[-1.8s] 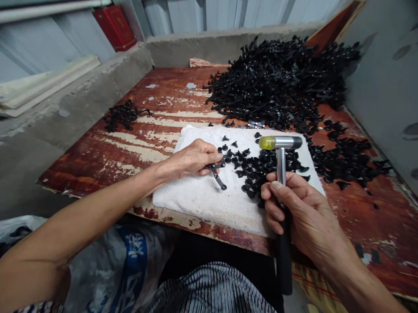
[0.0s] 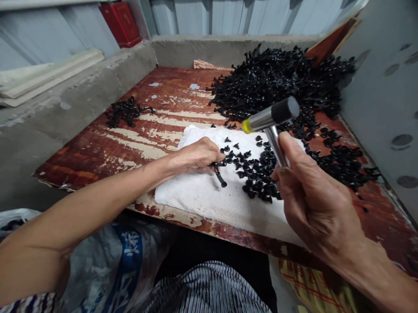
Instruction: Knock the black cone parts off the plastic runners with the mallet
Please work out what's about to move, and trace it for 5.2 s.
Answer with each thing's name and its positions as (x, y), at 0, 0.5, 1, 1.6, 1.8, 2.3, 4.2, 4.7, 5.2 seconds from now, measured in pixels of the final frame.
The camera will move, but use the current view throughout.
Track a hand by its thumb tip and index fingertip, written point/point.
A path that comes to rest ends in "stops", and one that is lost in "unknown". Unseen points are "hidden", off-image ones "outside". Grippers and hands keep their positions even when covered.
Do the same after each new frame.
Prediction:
mallet with yellow tip and black handle: (289, 174) (274, 173) (261, 184) (271, 188) (282, 200) (283, 206) (270, 155) (255, 163) (287, 168)
black plastic runner: (217, 168) (217, 170) (216, 170) (218, 163) (213, 158) (216, 156) (217, 157) (217, 158) (217, 149)
left hand: (223, 158)/(217, 164) (223, 158)/(217, 165) (220, 158)/(217, 162) (224, 156)/(215, 163) (219, 149)/(210, 153) (223, 147)/(212, 150) (222, 148)/(214, 156) (222, 149)/(214, 158) (221, 139)/(226, 134)
right hand: (269, 178)/(258, 145) (263, 175)/(255, 151) (240, 166)/(249, 165) (254, 166)/(257, 168) (270, 177)/(271, 175) (272, 183)/(271, 180) (253, 156)/(244, 130) (252, 160)/(243, 136) (272, 157)/(266, 131)

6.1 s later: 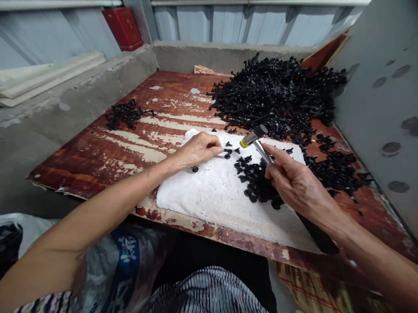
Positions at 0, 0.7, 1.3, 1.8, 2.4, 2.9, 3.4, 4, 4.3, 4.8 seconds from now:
mallet with yellow tip and black handle: (281, 178) (282, 181) (278, 181) (276, 168) (275, 171) (336, 186) (350, 180) (362, 192) (383, 196) (339, 190)
black plastic runner: hidden hidden hidden hidden hidden hidden hidden (309, 143) (346, 161) (363, 151)
left hand: (219, 150)/(219, 155) (218, 149)/(218, 155) (220, 149)/(219, 155) (219, 150)/(219, 156) (218, 152)/(217, 158) (167, 74)/(158, 62) (240, 121)/(244, 118) (312, 159)/(302, 150) (355, 178)/(337, 169) (391, 161)/(354, 154)
right hand: (271, 166)/(259, 146) (272, 169)/(261, 148) (266, 169)/(253, 147) (265, 165)/(252, 136) (261, 170)/(246, 147) (338, 157)/(321, 140) (359, 159)/(342, 146) (384, 161)/(344, 158) (394, 165)/(361, 160) (342, 157)/(325, 155)

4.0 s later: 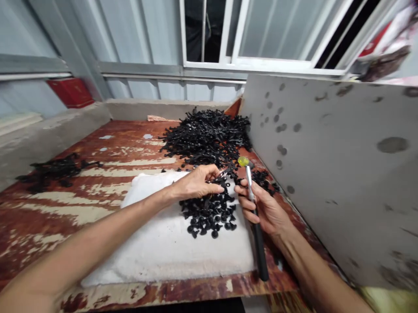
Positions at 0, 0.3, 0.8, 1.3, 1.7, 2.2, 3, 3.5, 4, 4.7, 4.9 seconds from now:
mallet with yellow tip and black handle: (253, 209) (263, 209) (258, 206) (259, 207) (255, 211) (252, 209) (251, 209) (250, 211) (253, 208) stops
black plastic runner: (220, 177) (241, 188) (233, 185) (196, 192) (157, 201) (164, 201) (166, 202) (167, 201) (168, 201) (173, 197) (173, 196)
black plastic runner: hidden hidden (244, 195) (224, 186) stops
left hand: (224, 189)/(219, 183) (248, 199)/(242, 193) (244, 189)/(233, 186) (209, 193)/(204, 192) (169, 195)/(162, 193) (178, 196)/(169, 198) (179, 196)/(167, 199) (178, 196)/(169, 199) stops
right hand: (251, 186)/(244, 184) (255, 188)/(252, 184) (250, 180)/(243, 180) (247, 187)/(254, 185) (242, 196)/(247, 190) (241, 197)/(244, 192) (241, 197)/(243, 192) (240, 198)/(244, 194) (242, 194)/(245, 192) stops

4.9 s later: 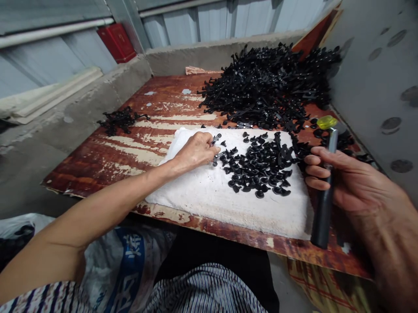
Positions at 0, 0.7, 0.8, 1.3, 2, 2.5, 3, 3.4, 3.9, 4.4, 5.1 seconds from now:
mallet with yellow tip and black handle: (328, 174) (328, 175) (328, 175) (327, 174) (327, 174) (326, 174) (325, 174) (321, 175) (278, 177) (257, 171) (265, 161)
black plastic runner: (214, 148) (210, 151) (211, 152) (210, 152) (210, 152) (210, 152) (212, 152) (212, 152) (213, 150) (210, 151) (208, 155)
right hand: (311, 153)/(316, 153) (311, 155)/(316, 154) (310, 154)/(315, 155) (310, 154)/(314, 156) (310, 155)/(316, 155) (310, 156)/(313, 155) (309, 153)/(312, 156) (308, 150)/(305, 151) (268, 173)/(258, 146) (255, 176)/(235, 149) (258, 166)/(242, 127)

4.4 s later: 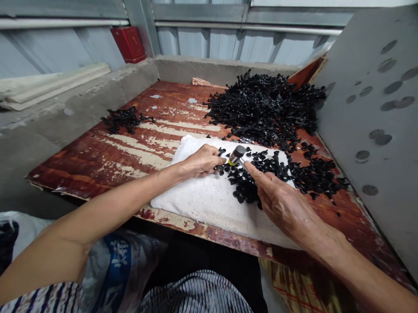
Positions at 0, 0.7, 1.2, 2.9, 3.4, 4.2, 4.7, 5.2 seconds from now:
mallet with yellow tip and black handle: (263, 184) (276, 178) (260, 185) hidden (254, 195) (264, 199) (285, 223) (283, 220)
black plastic runner: (219, 161) (216, 164) (216, 163) (200, 167) (212, 169) (206, 167) (209, 162) (209, 163)
left hand: (226, 160)/(218, 160) (224, 163)/(220, 162) (223, 165)/(220, 164) (207, 165)/(204, 164) (223, 167)/(219, 165) (217, 160)/(214, 160) (219, 157)/(216, 156) (219, 157)/(217, 157)
right hand: (260, 188)/(244, 162) (269, 181)/(258, 146) (258, 187)/(244, 159) unknown

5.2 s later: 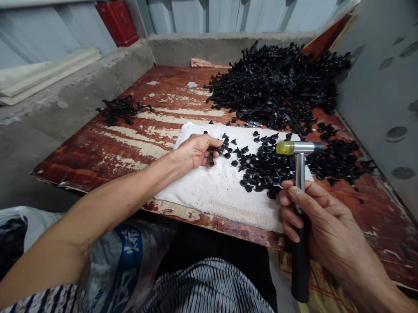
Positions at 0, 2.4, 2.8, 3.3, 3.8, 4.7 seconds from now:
mallet with yellow tip and black handle: (300, 210) (263, 175) (325, 206) (324, 209) (322, 208) (306, 203)
black plastic runner: (212, 150) (211, 150) (220, 177) stops
left hand: (223, 144)/(221, 144) (222, 143)/(222, 141) (230, 163)/(221, 164) (231, 165)/(220, 171) (231, 165)/(221, 171) (230, 163)/(221, 167)
right hand: (286, 189)/(286, 187) (262, 173)/(243, 148) (315, 178)/(312, 153) (316, 185)/(312, 163) (314, 183)/(312, 162) (293, 187)/(286, 161)

